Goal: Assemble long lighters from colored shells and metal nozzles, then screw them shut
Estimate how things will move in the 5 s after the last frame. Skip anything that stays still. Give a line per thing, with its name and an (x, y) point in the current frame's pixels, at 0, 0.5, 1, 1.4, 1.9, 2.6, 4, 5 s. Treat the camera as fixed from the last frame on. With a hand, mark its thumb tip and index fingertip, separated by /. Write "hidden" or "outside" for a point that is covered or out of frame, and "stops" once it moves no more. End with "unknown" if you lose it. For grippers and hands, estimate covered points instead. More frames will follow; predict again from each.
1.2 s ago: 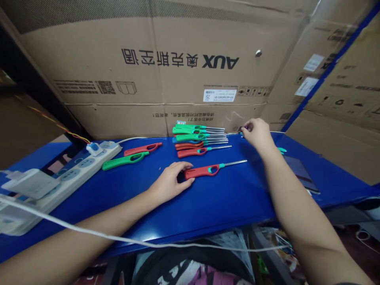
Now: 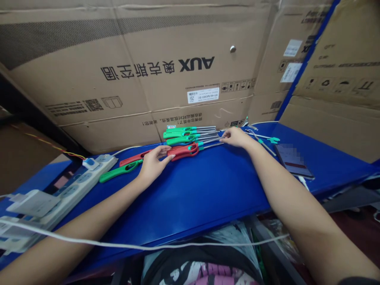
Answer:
red lighter shell half: (133, 158) (133, 158) (133, 158) (133, 158) (140, 153) (198, 172) (187, 166) (191, 185)
red lighter shell half: (133, 160) (133, 160) (133, 160) (133, 160) (140, 155) (198, 175) (187, 169) (185, 165)
left hand: (175, 155)/(170, 150) (175, 156)/(171, 152) (174, 156)/(171, 152) (163, 145)/(161, 142) (149, 156)/(146, 152) (203, 179)/(204, 170) (180, 175)/(180, 163) (181, 172)/(180, 167)
right hand: (220, 141)/(222, 141) (219, 142)/(221, 142) (219, 144)/(222, 144) (221, 143)/(225, 141) (225, 130)/(224, 128) (204, 166)/(201, 167) (199, 162)/(199, 160) (207, 184)/(202, 176)

